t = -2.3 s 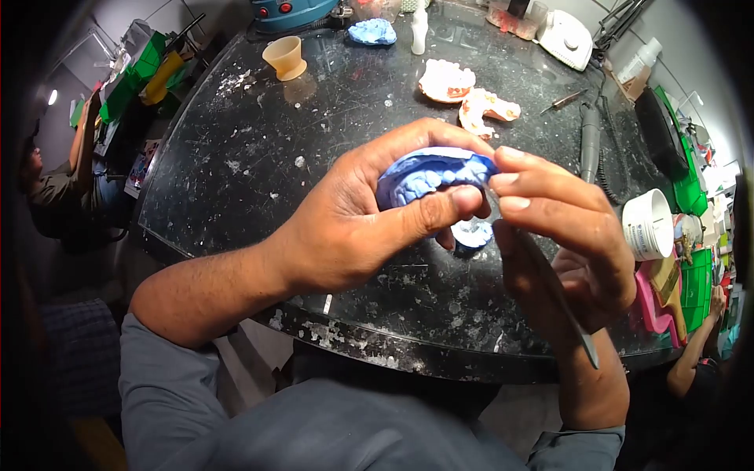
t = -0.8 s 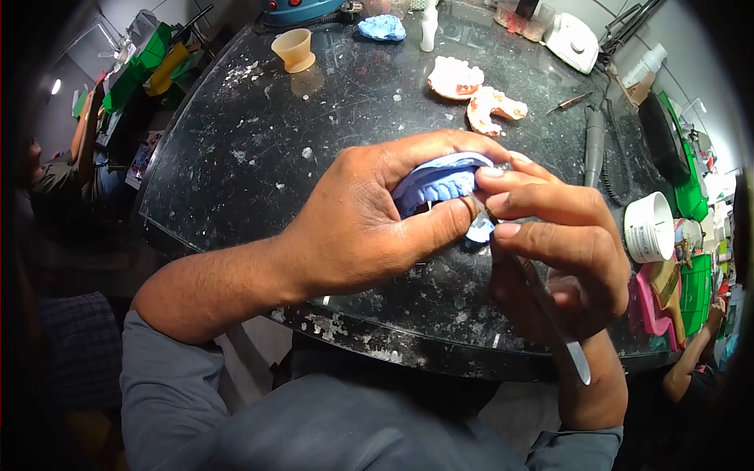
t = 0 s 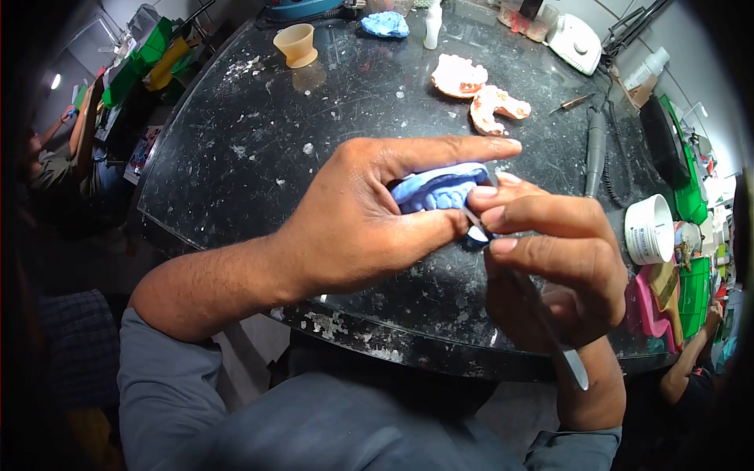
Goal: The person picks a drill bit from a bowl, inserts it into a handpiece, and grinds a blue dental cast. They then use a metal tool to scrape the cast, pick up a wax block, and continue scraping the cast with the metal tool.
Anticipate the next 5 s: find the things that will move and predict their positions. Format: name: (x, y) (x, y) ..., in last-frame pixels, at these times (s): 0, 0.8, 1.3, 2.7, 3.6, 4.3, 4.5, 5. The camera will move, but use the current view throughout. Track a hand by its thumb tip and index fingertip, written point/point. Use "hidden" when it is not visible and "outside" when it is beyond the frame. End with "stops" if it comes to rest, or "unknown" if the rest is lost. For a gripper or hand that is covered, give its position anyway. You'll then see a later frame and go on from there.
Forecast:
blue dental cast: (441, 188) (422, 235) (423, 237) (411, 229) (415, 221) (412, 217) (410, 215) (421, 176)
metal scraping tool: (530, 297) (515, 305) (519, 301) (501, 304) (504, 301) (504, 300) (503, 300) (570, 272)
left hand: (458, 215)/(498, 151) (441, 132)/(464, 195) (448, 141)/(454, 192) (432, 126)/(455, 208) (434, 128)/(455, 188) (426, 146)/(450, 179) (425, 133)/(456, 181) (423, 111)/(503, 162)
right hand: (485, 247)/(512, 242) (475, 263)/(503, 257) (464, 300)/(500, 255) (443, 290)/(462, 288) (441, 281)/(462, 273) (441, 271)/(459, 275) (441, 270)/(463, 272) (517, 236)/(548, 217)

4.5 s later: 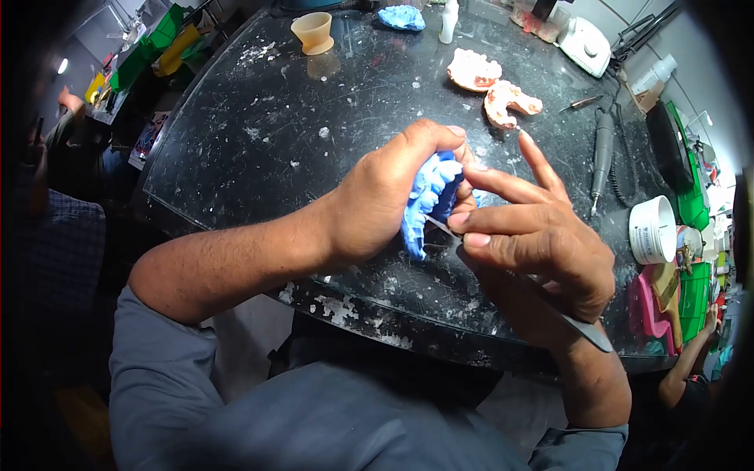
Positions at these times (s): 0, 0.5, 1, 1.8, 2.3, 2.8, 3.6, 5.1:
blue dental cast: (429, 198) (441, 160) (438, 161) (477, 181) (504, 165) (470, 184) (472, 185) (482, 159)
metal scraping tool: (522, 280) (588, 250) (582, 261) (587, 237) (581, 240) (563, 247) (558, 250) (568, 259)
left hand: (447, 118)/(474, 167) (447, 96)/(519, 151) (456, 97)/(507, 180) (451, 109)/(510, 132) (491, 159)/(513, 127) (498, 167)/(510, 129) (493, 154)/(506, 133) (487, 195)/(511, 115)
right hand: (461, 250)/(485, 250) (538, 216)/(568, 198) (530, 235)/(566, 201) (556, 195)/(572, 173) (555, 196)/(565, 181) (525, 210)/(542, 189) (518, 198)/(527, 192) (542, 201)/(557, 200)

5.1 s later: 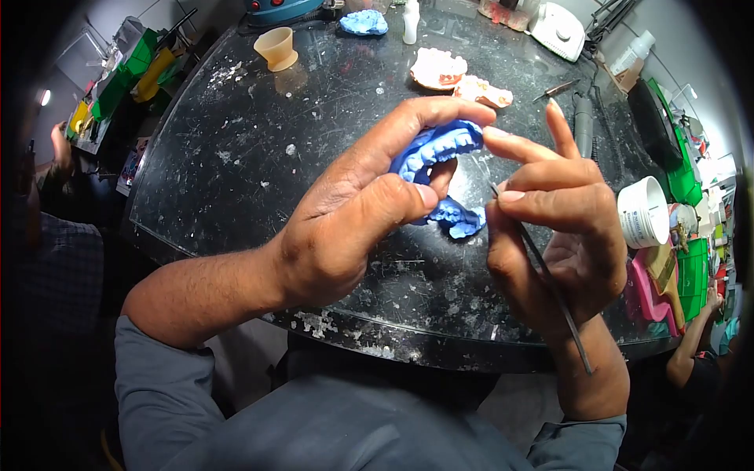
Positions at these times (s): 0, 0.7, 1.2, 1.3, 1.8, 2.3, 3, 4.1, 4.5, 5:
blue dental cast: (434, 165) (438, 168) (435, 168) (435, 169) (432, 164) (434, 168) (438, 162) (449, 129) (443, 134) (438, 135)
metal scraping tool: (537, 261) (539, 281) (520, 272) (521, 271) (546, 273) (530, 268) (553, 266) (560, 252) (555, 257) (548, 256)
left hand: (433, 205)/(467, 112) (436, 224)/(465, 96) (431, 221)/(466, 96) (434, 222)/(469, 98) (436, 221)/(468, 105) (424, 220)/(460, 105) (432, 215)/(468, 105) (455, 162)/(434, 72) (458, 177)/(433, 79) (466, 193)/(428, 78)
right hand: (507, 200)/(517, 201) (494, 220)/(521, 223) (472, 230)/(495, 222) (473, 231)/(495, 223) (487, 225)/(512, 224) (483, 223)/(498, 215) (501, 211)/(524, 209) (511, 202)/(542, 186) (508, 209)/(539, 197) (500, 213)/(524, 188)

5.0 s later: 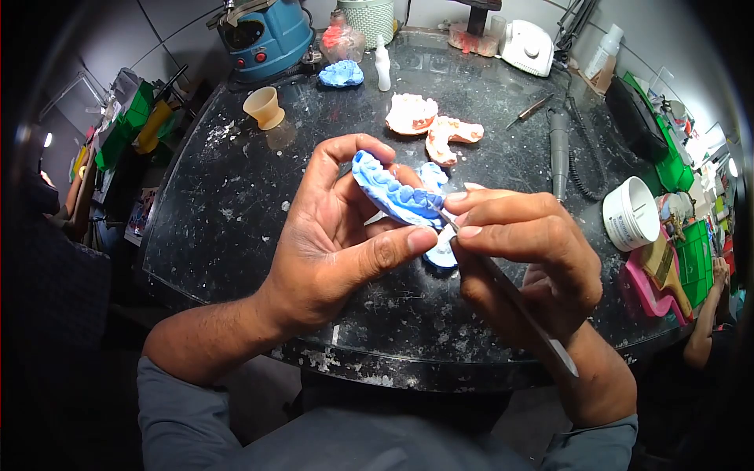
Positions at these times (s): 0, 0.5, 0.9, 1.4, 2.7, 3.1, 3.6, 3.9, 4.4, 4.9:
blue dental cast: (398, 192) (405, 186) (408, 181) (405, 183) (389, 169) (397, 173) (342, 124) (415, 182) (412, 220) (416, 225)
metal scraping tool: (504, 285) (518, 282) (517, 280) (511, 275) (515, 265) (518, 264) (535, 247) (539, 256) (520, 259) (515, 270)
left hand: (424, 241)/(388, 139) (417, 215)/(404, 134) (404, 195)/(404, 133) (367, 159)/(404, 143) (355, 192)/(381, 108) (385, 202)/(398, 133) (332, 156)/(347, 98) (385, 200)/(394, 130) (352, 221)/(420, 167) (363, 228)/(422, 167)
right hand: (458, 252)/(473, 230) (478, 231)/(490, 227) (473, 236)/(483, 229) (474, 235)/(484, 224) (477, 227)/(485, 215) (483, 227)/(493, 215) (499, 212)/(506, 198) (505, 219)/(521, 205) (486, 226)/(499, 205) (469, 239)/(477, 218)

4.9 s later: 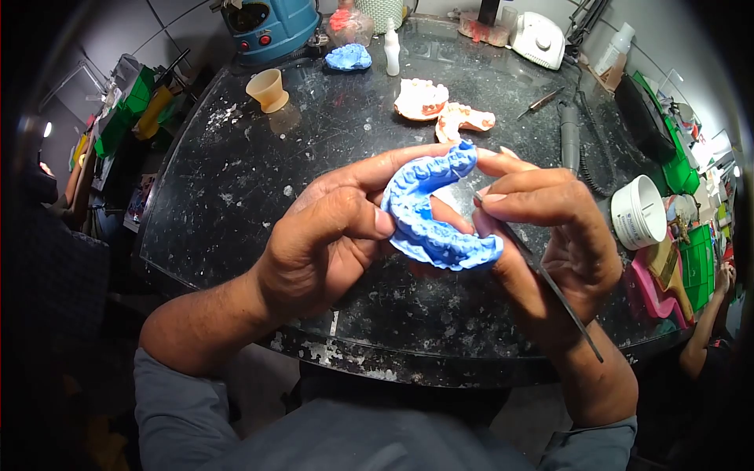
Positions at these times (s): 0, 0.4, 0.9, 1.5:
blue dental cast: (429, 212) (388, 194) (386, 232) (413, 177)
metal scraping tool: (534, 264) (530, 285) (510, 300) (515, 256)
left hand: (375, 214)/(435, 152) (347, 155)/(437, 151) (364, 148)/(446, 215) (373, 143)/(433, 156)
right hand: (485, 230)/(496, 207) (481, 241)/(503, 233) (454, 272)/(501, 261) (485, 231)/(506, 209)

